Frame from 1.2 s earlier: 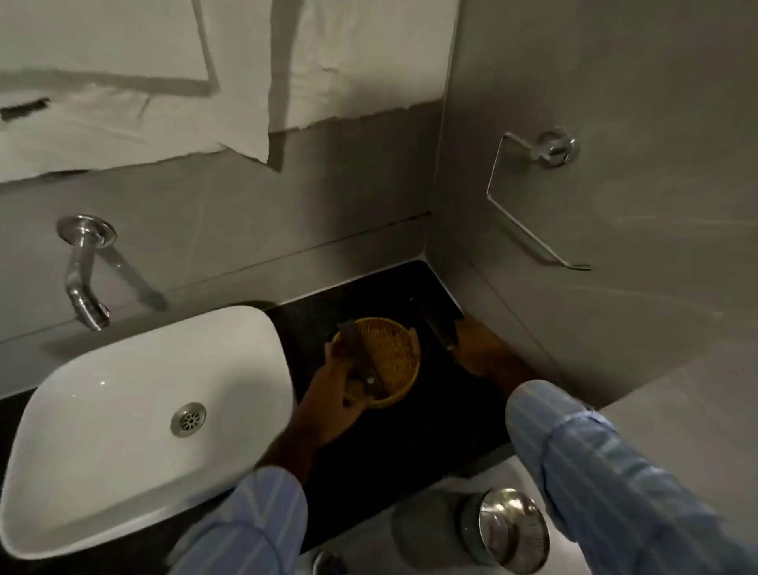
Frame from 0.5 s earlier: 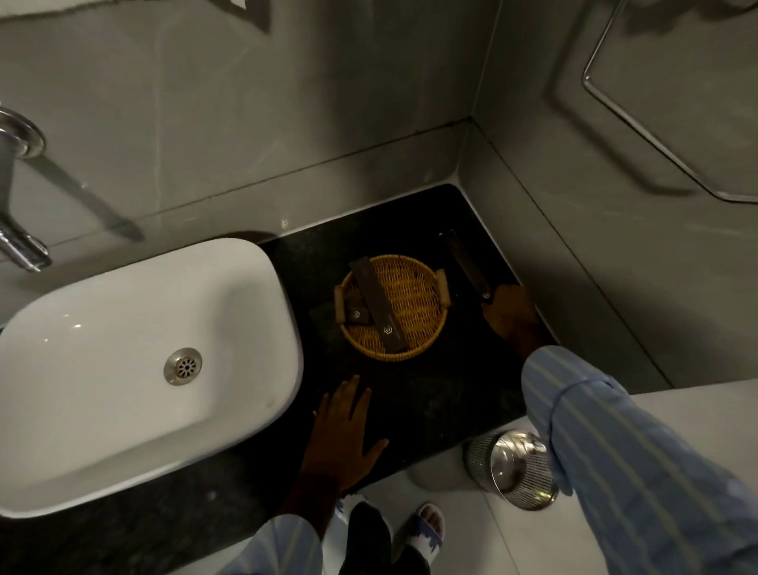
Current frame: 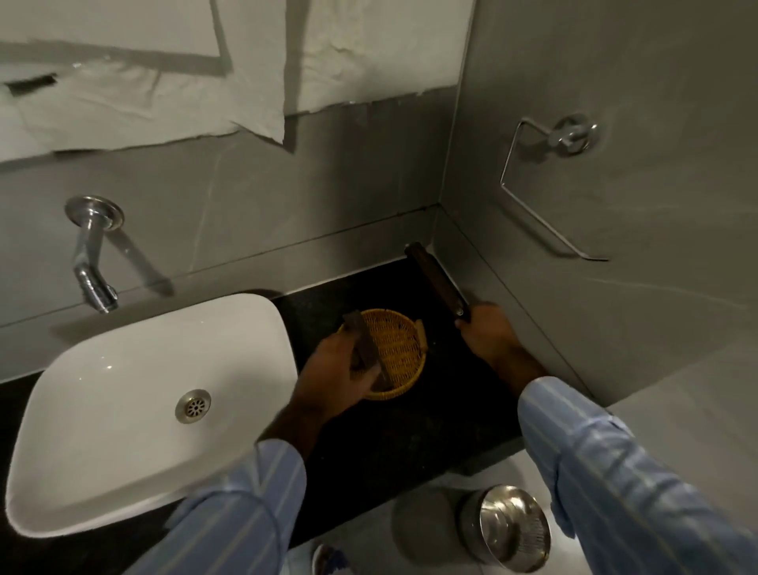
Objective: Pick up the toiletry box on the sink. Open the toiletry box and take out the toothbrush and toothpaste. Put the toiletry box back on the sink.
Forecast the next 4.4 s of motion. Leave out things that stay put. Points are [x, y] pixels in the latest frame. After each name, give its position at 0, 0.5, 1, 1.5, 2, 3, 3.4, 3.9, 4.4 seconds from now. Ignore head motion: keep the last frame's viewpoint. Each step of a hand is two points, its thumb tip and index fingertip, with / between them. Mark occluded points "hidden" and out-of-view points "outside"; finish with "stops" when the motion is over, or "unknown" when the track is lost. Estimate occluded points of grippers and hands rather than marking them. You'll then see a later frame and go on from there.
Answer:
long dark brown toiletry box: [439, 282] [426, 235] [440, 206] [426, 199] [445, 186] [453, 101] [486, 76] [503, 111] [477, 354]
white toothbrush: hidden hidden hidden hidden hidden [406, 199] [415, 193] [387, 206] [437, 326]
small red and blue toothpaste tube: hidden hidden hidden hidden hidden [418, 201] [420, 212] [377, 259] [438, 364]
left hand: [379, 368]/[366, 335] [375, 192]/[380, 190] [370, 152]/[371, 165] [381, 174]/[366, 167] [353, 204]/[352, 189] [406, 209]/[413, 208] [410, 215]/[408, 219] [372, 254]/[372, 262] [435, 358]/[436, 358]
right hand: [459, 320]/[468, 322] [472, 290]/[476, 276] [504, 262]/[498, 235] [468, 235]/[460, 258] [457, 178]/[446, 187] [464, 70]/[467, 90] [504, 35]/[507, 68] [531, 65]/[522, 98] [493, 342]/[491, 336]

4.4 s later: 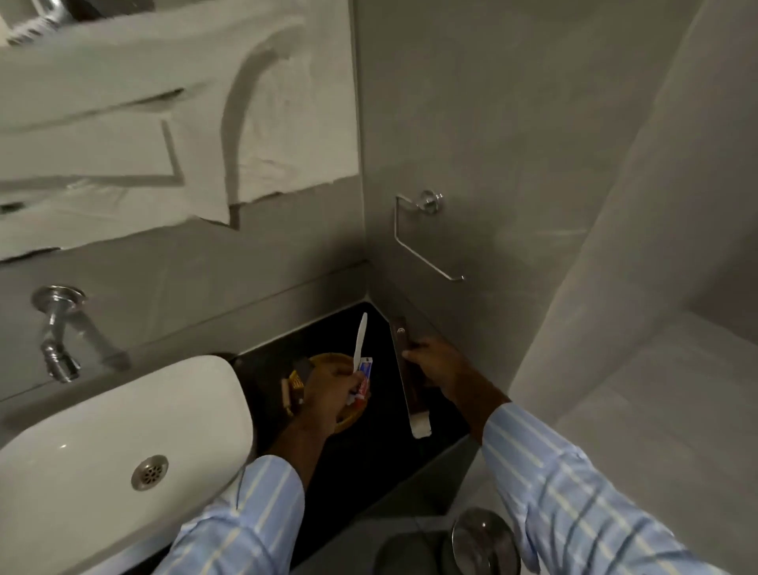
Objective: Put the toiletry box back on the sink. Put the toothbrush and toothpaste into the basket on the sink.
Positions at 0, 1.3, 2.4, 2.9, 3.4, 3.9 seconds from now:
long dark brown toiletry box: [410, 377] hidden [468, 551] [468, 551] hidden hidden
white toothbrush: [359, 349] [461, 488] [425, 429] [369, 363] [345, 355] [346, 370]
small red and blue toothpaste tube: [364, 379] [451, 519] [411, 421] [333, 360] [324, 361] [326, 367]
left hand: [360, 375]/[362, 375] [454, 513]/[449, 506] [411, 416]/[409, 391] [335, 356]/[329, 349] [323, 361]/[320, 352] [325, 360]/[325, 350]
right hand: [403, 355]/[404, 352] [526, 527]/[524, 535] [418, 420]/[414, 412] [367, 349]/[368, 344] [349, 335]/[350, 336] [346, 349]/[346, 351]

